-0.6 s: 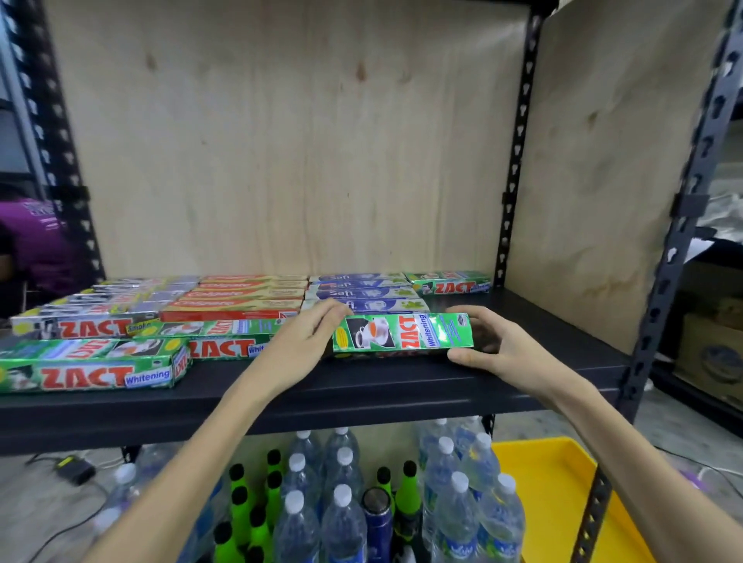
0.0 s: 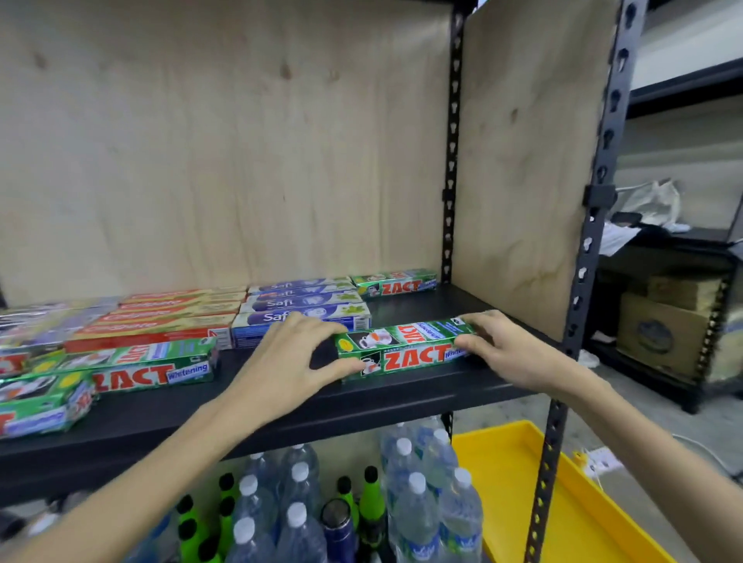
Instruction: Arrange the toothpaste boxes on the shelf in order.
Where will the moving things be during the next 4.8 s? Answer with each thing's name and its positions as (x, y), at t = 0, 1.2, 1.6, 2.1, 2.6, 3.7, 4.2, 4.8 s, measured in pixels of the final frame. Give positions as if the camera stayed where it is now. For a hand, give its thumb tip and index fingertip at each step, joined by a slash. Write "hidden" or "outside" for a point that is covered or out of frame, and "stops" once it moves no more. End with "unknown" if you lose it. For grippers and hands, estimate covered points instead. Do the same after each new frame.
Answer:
green ZACT toothpaste box: (406, 348) (401, 293) stops
green ZACT toothpaste box: (139, 367) (139, 367) (139, 367) (139, 367) (139, 367) (323, 353) (427, 334) (409, 302)
left hand: (364, 361)/(349, 329) (378, 284)/(366, 285) (376, 281)/(360, 278) (377, 329)/(355, 287) (241, 383)/(210, 326) (258, 372)/(259, 346) (399, 343)/(386, 321) (394, 300)/(375, 289)
right hand: (455, 337)/(460, 319) (414, 294)/(443, 259) (415, 298)/(436, 265) (406, 327)/(434, 287) (297, 374)/(325, 321) (367, 355)/(359, 327) (478, 329)/(465, 301) (430, 296)/(454, 282)

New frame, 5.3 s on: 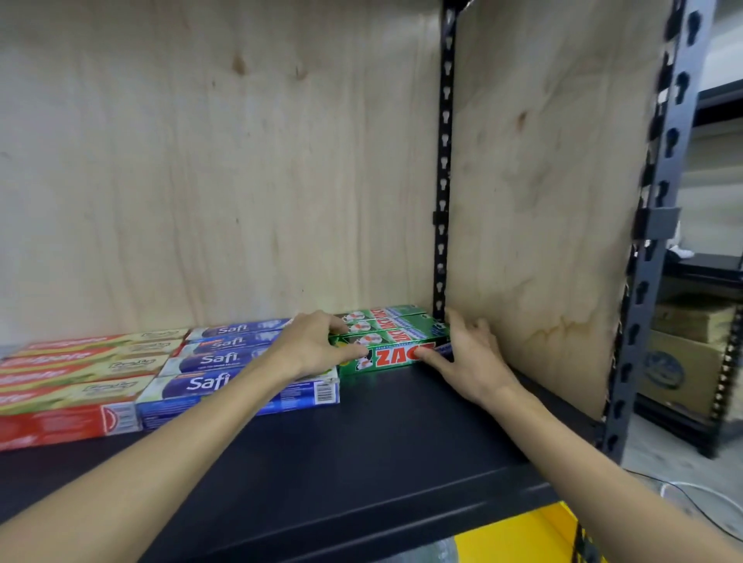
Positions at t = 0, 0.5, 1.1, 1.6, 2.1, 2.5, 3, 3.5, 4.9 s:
green ZACT toothpaste box: outside outside outside outside (230, 451) (198, 474) (245, 452) (427, 391) (396, 363)
left hand: (370, 347)/(347, 327) (311, 413)/(286, 337) outside outside (74, 505)/(34, 472) outside/(93, 527) outside/(152, 481) (397, 414)/(388, 380) (375, 390)/(335, 336)
right hand: (417, 345)/(447, 307) (374, 394)/(400, 340) outside outside (228, 530)/(264, 477) (184, 531)/(157, 544) (229, 507)/(276, 380) (462, 412)/(486, 353) (426, 369)/(457, 316)

